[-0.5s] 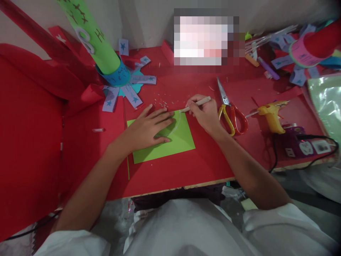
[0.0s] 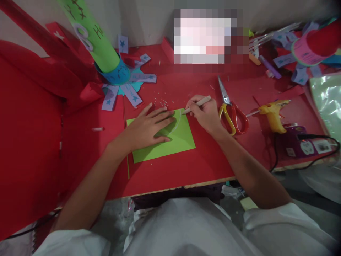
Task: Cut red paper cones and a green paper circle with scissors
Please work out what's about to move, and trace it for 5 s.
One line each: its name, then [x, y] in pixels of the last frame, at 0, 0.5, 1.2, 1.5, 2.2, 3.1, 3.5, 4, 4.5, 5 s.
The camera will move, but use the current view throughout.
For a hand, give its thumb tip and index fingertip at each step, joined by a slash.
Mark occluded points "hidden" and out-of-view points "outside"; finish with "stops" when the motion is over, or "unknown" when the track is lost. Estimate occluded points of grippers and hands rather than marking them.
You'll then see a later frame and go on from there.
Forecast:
white marker pen: [196, 105] [195, 108] [196, 110] [200, 106] [197, 104] [197, 107] [196, 109] [194, 112] [196, 111] [191, 119]
left hand: [169, 138]/[176, 120] [169, 139]/[177, 121] [169, 138]/[176, 120] [172, 137]/[177, 118] [176, 135]/[177, 116] stops
right hand: [185, 100]/[188, 111] [184, 105]/[187, 114] [184, 105]/[187, 116] [189, 102]/[186, 106] [187, 99]/[189, 108] [187, 104]/[189, 111] [185, 106]/[188, 114] [184, 109]/[187, 116] [185, 109]/[188, 116] [180, 118]/[183, 124]

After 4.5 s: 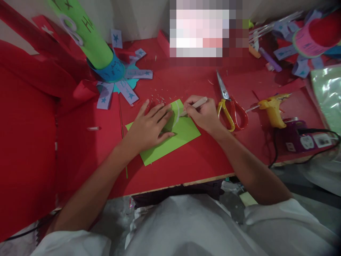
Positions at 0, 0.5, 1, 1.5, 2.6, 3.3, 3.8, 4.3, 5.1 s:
green paper sheet: [163, 132] [163, 132] [163, 132] [163, 132] [167, 135] [173, 132] [175, 132] [173, 128] [173, 119]
white marker pen: [193, 107] [189, 116] [189, 118] [192, 116] [195, 101] [199, 99] [199, 99] [198, 100] [189, 96]
left hand: [174, 134]/[176, 113] [173, 134]/[175, 113] [173, 133]/[175, 114] [174, 136]/[175, 111] [174, 127]/[172, 105] [163, 120]/[168, 117] [164, 123]/[164, 110] [157, 118]/[154, 120] [157, 116]/[163, 114]
right hand: [182, 106]/[186, 113] [177, 115]/[181, 121] [176, 118]/[180, 123] [178, 114]/[183, 121] [187, 101]/[181, 95] [189, 98]/[184, 93] [188, 97]/[183, 95] [188, 99]/[182, 97] [178, 95]/[178, 99]

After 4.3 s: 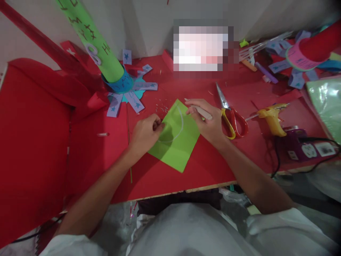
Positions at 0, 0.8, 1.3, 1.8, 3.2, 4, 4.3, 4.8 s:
green paper sheet: [176, 135] [177, 126] stops
white marker pen: [200, 110] [192, 106] [190, 108] [191, 111] [191, 115] [188, 122] [183, 129] [179, 131]
left hand: [161, 125]/[159, 127] [161, 124]/[167, 121] stops
right hand: [190, 109]/[185, 106] [181, 105]/[181, 108] [182, 108]/[183, 112] [185, 110]/[184, 115] [184, 118]/[184, 122] [181, 126]/[181, 130] [178, 131]/[179, 135] [173, 132]/[175, 136]

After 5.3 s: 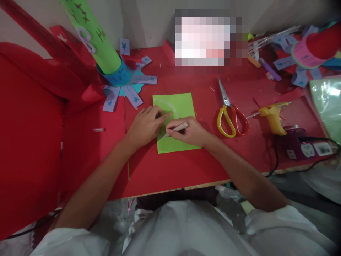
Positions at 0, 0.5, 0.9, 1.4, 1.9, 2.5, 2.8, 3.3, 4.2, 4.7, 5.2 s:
green paper sheet: [176, 122] [176, 122] [176, 123] [176, 123] [176, 123] [178, 125] [175, 120] [170, 107] [147, 8] hidden [182, 47]
white marker pen: [176, 130] [173, 132] [194, 117] [198, 92] [208, 98] stops
scissors with red and yellow handles: [229, 107] [229, 107] [229, 107] [229, 107] [229, 107] [229, 107] [229, 107] [225, 106] [254, 68] [220, 88] [206, 95]
left hand: [161, 121]/[169, 116] [161, 120]/[168, 116] [150, 106]/[156, 106] [164, 118]/[162, 97] [165, 119]/[156, 94] [165, 118]/[164, 107] [164, 117]/[161, 117] [156, 108]/[152, 108] [144, 51]/[134, 57] [141, 10]/[137, 42] [187, 91]/[169, 95]
right hand: [167, 131]/[170, 135] [164, 136]/[166, 138] [177, 119]/[172, 120] [192, 107]/[189, 99] [180, 118]/[172, 113] [185, 114]/[175, 106] [218, 101]/[214, 102] [224, 117]/[227, 110] [223, 101]/[210, 111] [196, 115]/[189, 110] unknown

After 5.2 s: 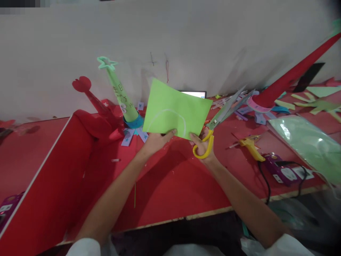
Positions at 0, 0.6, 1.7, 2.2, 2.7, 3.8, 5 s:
green paper sheet: [175, 112] [130, 92] [114, 93] [125, 96] [142, 100] stops
scissors with red and yellow handles: [190, 134] [183, 138] [176, 139] [177, 139] [180, 140] stops
left hand: [180, 132]/[170, 134] [155, 109]/[157, 125] [150, 109]/[156, 124] [156, 113]/[161, 129] [167, 119]/[169, 135] stops

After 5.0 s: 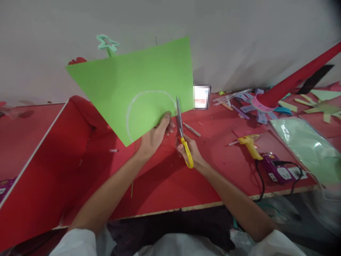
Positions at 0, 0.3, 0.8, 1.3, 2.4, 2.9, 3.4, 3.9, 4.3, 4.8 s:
green paper sheet: [143, 88] [143, 87] [143, 86] [143, 85] [143, 83] [141, 84] [151, 85] [162, 89] [159, 88] [159, 88]
left hand: [170, 111]/[171, 128] [170, 110]/[171, 128] [169, 108]/[169, 126] [167, 108]/[169, 126] [166, 106]/[164, 125] [163, 106]/[164, 123] [171, 112]/[167, 125] [177, 116]/[170, 130] stops
right hand: [177, 144]/[179, 146] [177, 144]/[179, 146] [177, 144]/[181, 147] [175, 144]/[182, 147] [172, 144]/[182, 147] [170, 145]/[181, 148] [177, 144]/[175, 144] [179, 141]/[176, 143] stops

